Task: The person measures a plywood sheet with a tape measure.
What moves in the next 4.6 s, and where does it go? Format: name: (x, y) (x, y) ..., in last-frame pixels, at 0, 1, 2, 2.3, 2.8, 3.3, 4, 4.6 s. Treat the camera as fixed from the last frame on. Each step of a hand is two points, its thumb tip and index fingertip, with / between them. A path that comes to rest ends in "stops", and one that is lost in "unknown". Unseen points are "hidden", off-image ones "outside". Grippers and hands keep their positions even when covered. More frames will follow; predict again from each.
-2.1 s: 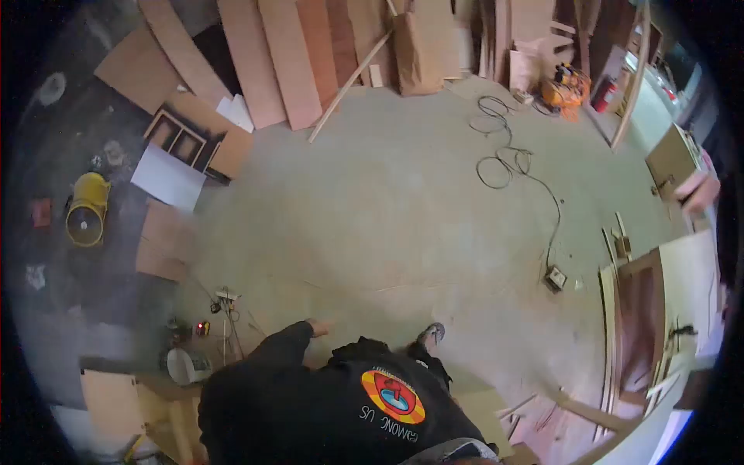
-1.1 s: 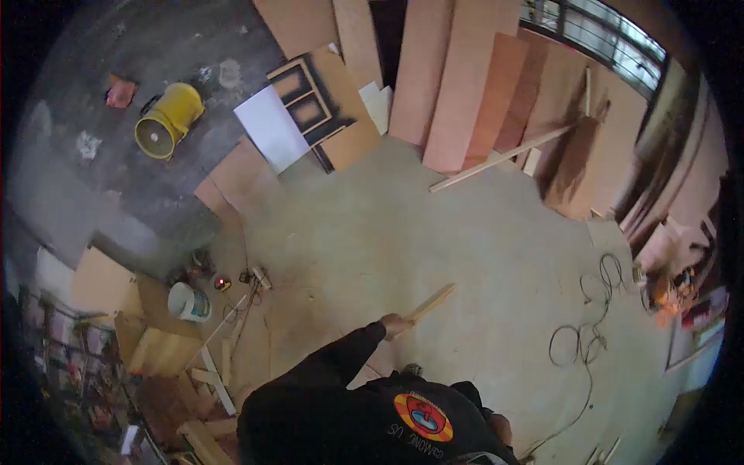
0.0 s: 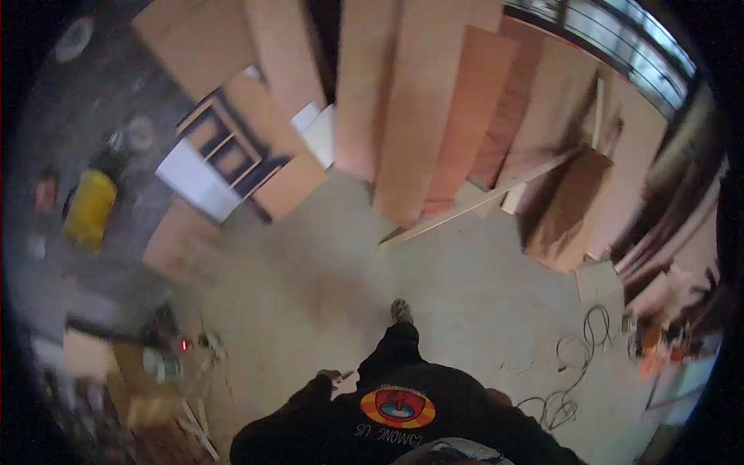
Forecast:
short wooden strip: (343, 379) hidden (330, 208) stops
tall narrow plywood panel: (364, 84) (364, 84) (364, 84) (364, 84) (364, 84) (364, 44) (364, 41) (358, 44)
left hand: (340, 387)/(341, 384) (413, 273)/(413, 280) (330, 264)/(329, 269) (298, 271)/(302, 273) (326, 287)/(324, 294) (261, 219)/(263, 226) (258, 193)/(260, 198) (275, 190)/(275, 195)
right hand: (477, 399)/(478, 395) (516, 245)/(516, 246) (468, 220)/(471, 224) (421, 193)/(421, 194) (375, 121)/(375, 119) (390, 44)/(393, 38) (395, 51)/(400, 49) (395, 50)/(401, 47)

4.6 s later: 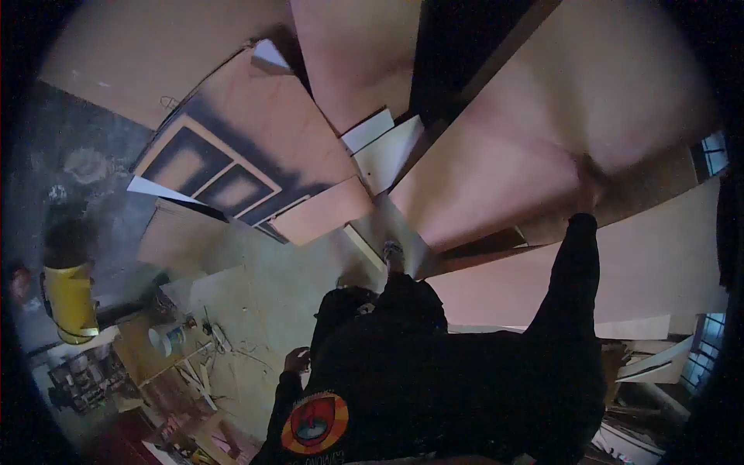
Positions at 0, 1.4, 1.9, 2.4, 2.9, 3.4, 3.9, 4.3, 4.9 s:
tall narrow plywood panel: (546, 134) (585, 111) stops
left hand: (308, 351)/(307, 346) (305, 317)/(305, 312) (289, 290)/(290, 283) (296, 299)/(294, 298) (245, 296)/(248, 291) outside/(137, 438) outside outside outside
right hand: (583, 163)/(592, 159) (395, 146)/(396, 143) (420, 129)/(421, 121) (448, 103)/(452, 95) (365, 179)/(359, 180) (294, 226)/(299, 226) (254, 277)/(259, 278) (231, 294)/(234, 292) (230, 377)/(229, 374)

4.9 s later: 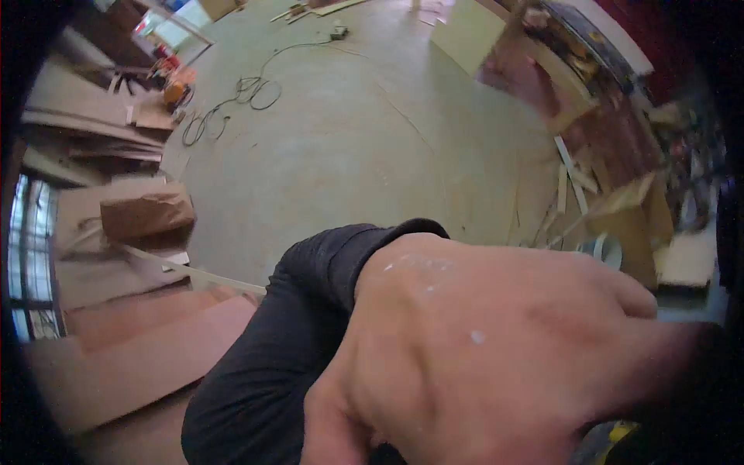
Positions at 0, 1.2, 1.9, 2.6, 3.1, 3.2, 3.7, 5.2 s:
left hand: (328, 403)/(552, 384) outside (410, 27)/(407, 29) (374, 54)/(375, 62) (334, 54)/(336, 60) (311, 41)/(311, 47) (285, 101)/(290, 101) (213, 145)/(218, 147)
right hand: (470, 305)/(467, 310) (504, 144)/(505, 149) (480, 75)/(483, 81) (448, 28)/(451, 32) (384, 16)/(387, 18) (366, 15)/(368, 17) (310, 30)/(315, 32) (171, 146)/(172, 147)

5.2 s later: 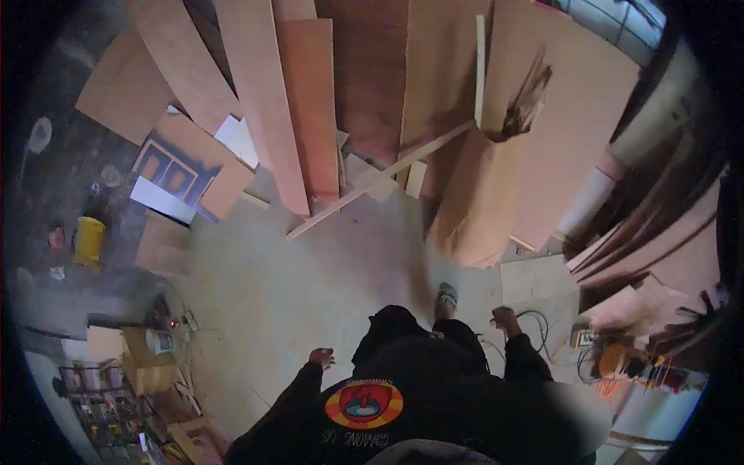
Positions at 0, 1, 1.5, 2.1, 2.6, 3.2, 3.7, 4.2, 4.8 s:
reddish-brown plywood sheet: (312, 110) (315, 87) (310, 83) (360, 83) (341, 49) (122, 292) (128, 339) (184, 421) outside
left hand: (333, 353)/(334, 351) (344, 345)/(348, 352) (316, 331)/(323, 336) (332, 335)/(336, 341) (352, 343)/(357, 346) (275, 314)/(268, 316) (197, 393)/(202, 394) outside outside
right hand: (489, 318)/(490, 316) (323, 53)/(333, 55) (326, 62)/(334, 65) (393, 81)/(394, 76) (399, 17)/(399, 10) unknown

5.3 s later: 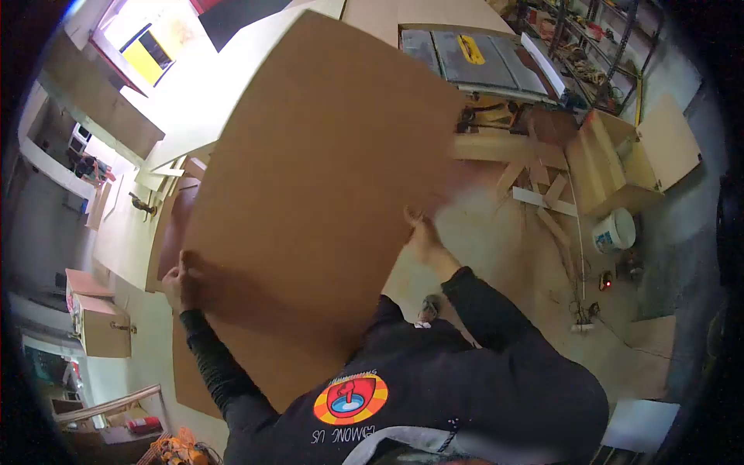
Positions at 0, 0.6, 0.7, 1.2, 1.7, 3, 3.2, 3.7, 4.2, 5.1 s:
reddish-brown plywood sheet: (312, 203) (284, 127) (284, 122) (307, 114) (329, 85) (331, 79) stops
tape measure: (374, 53) (374, 53) (374, 53) (370, 51) (402, 52) (391, 95) (427, 89) (445, 107) (450, 110) (451, 110)
left hand: (184, 253)/(190, 278) (207, 151)/(202, 177) (210, 141)/(205, 166) (243, 107)/(235, 128) (274, 68)/(262, 76) (356, 92)/(354, 97) (281, 116)/(285, 119) (257, 135)/(251, 141) (254, 139)/(246, 147) (253, 139)/(247, 147)
right hand: (401, 224)/(398, 224) (333, 133)/(335, 135) (334, 117)/(337, 123) (373, 56)/(369, 45) (400, 42)/(396, 47) (395, 97)/(382, 93) (437, 104)/(424, 101) (450, 113)/(440, 111) (452, 111)/(442, 107) (450, 108)/(441, 105)

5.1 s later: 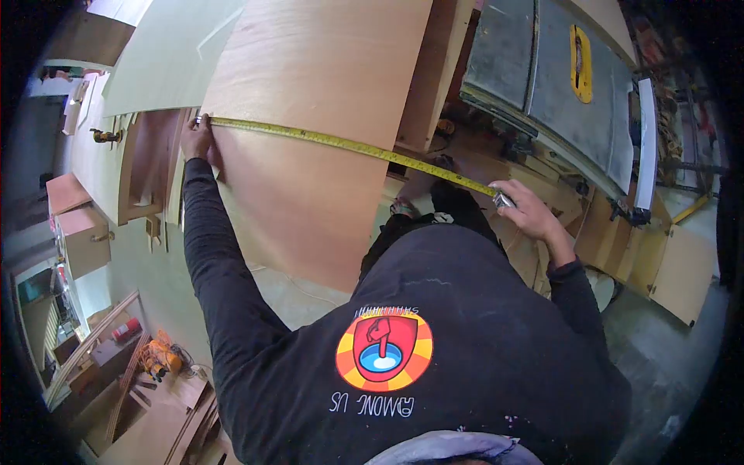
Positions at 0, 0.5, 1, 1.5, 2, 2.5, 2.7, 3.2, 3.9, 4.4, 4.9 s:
reddish-brown plywood sheet: (308, 128) (308, 128) (308, 128) (308, 128) (358, 40) (364, 33) (354, 29) (313, 56) (341, 114) (432, 386) (436, 404)
tape measure: (503, 200) (502, 201) (499, 201) (449, 186) (417, 68) (418, 65) (418, 65) (418, 65) hidden hidden hidden
left hand: (205, 114)/(199, 119) (204, 114)/(197, 119) (198, 112)/(194, 114) (375, 133)/(367, 119) (396, 174)/(369, 135) (398, 174)/(373, 132) (374, 185)/(344, 158) (226, 202)/(193, 208) (221, 229)/(230, 242) (290, 318)/(312, 309) (366, 302)/(367, 297)
right hand: (503, 211)/(495, 186) (501, 212)/(494, 188) (497, 211)/(490, 187) (448, 196)/(440, 157) (415, 79)/(419, 54) (469, 157)/(467, 148) (466, 144)/(468, 133) (461, 138)/(472, 129) (419, 316)/(401, 279) (467, 395)/(467, 379) (475, 415)/(473, 405)

